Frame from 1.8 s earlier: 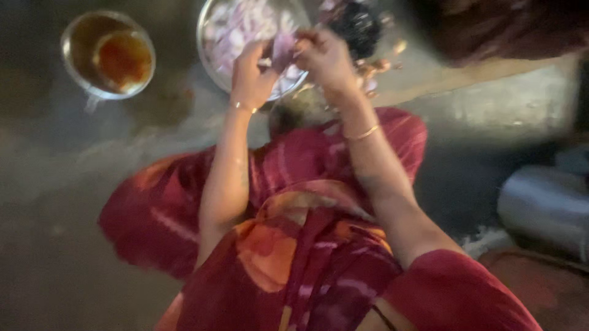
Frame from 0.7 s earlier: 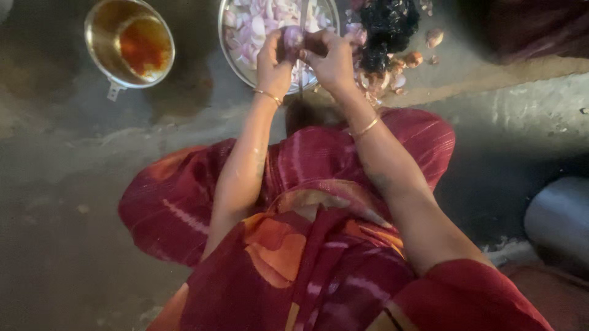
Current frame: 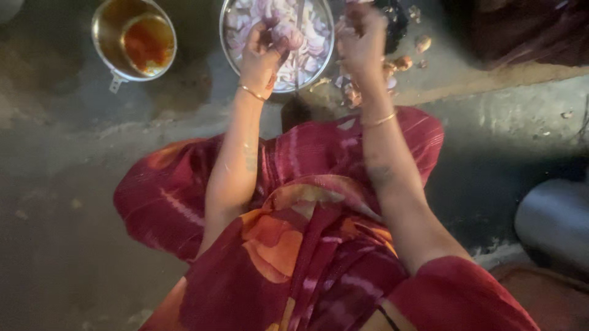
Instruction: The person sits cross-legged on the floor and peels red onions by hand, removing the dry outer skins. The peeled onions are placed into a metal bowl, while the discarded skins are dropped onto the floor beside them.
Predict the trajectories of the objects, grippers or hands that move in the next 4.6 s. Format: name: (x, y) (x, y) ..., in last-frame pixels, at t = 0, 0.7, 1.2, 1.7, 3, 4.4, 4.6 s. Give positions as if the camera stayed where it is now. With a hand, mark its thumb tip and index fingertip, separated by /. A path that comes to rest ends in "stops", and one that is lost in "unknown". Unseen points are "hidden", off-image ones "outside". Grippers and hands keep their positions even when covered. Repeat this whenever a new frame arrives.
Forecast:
peeled red onion piece: (287, 36) (307, 32) (317, 22) (312, 31) (330, 25) (285, 21) (283, 36)
left hand: (287, 44)/(275, 22) (302, 48)/(295, 28) (303, 40)/(298, 14) (293, 42)/(296, 23) (312, 42)/(303, 28) (286, 35)/(277, 15) (288, 40)/(280, 23)
right hand: (334, 27)/(342, 11) (305, 48)/(311, 18) (314, 44)/(325, 7) (311, 48)/(318, 18) (331, 31)/(332, 8) (295, 33)/(300, 19) (297, 36)/(301, 21)

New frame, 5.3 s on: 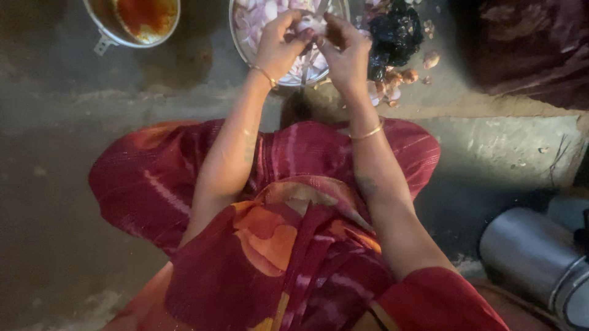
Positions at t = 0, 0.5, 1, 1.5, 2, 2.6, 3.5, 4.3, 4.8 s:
peeled red onion piece: (311, 26) (308, 31) (306, 37) (308, 25) (315, 23) (321, 28) (325, 33) (322, 35) (326, 38)
left hand: (310, 34)/(305, 19) (306, 35)/(305, 25) (306, 42)/(304, 36) (304, 32)/(303, 23) (310, 31)/(308, 11) (313, 33)/(314, 17) (319, 36)/(315, 32) (316, 38)/(313, 37) (313, 37)/(308, 44)

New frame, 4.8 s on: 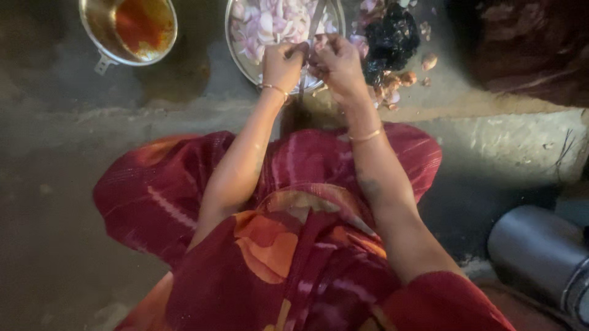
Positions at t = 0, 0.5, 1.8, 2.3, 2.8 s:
left hand: (306, 45)/(301, 52) (313, 46)/(308, 52) (274, 55)/(272, 33) (294, 43)/(284, 19) (285, 49)/(292, 20)
right hand: (318, 48)/(317, 38) (320, 44)/(320, 33) (310, 58)/(312, 50) (327, 39)/(328, 32) (327, 54)/(319, 43)

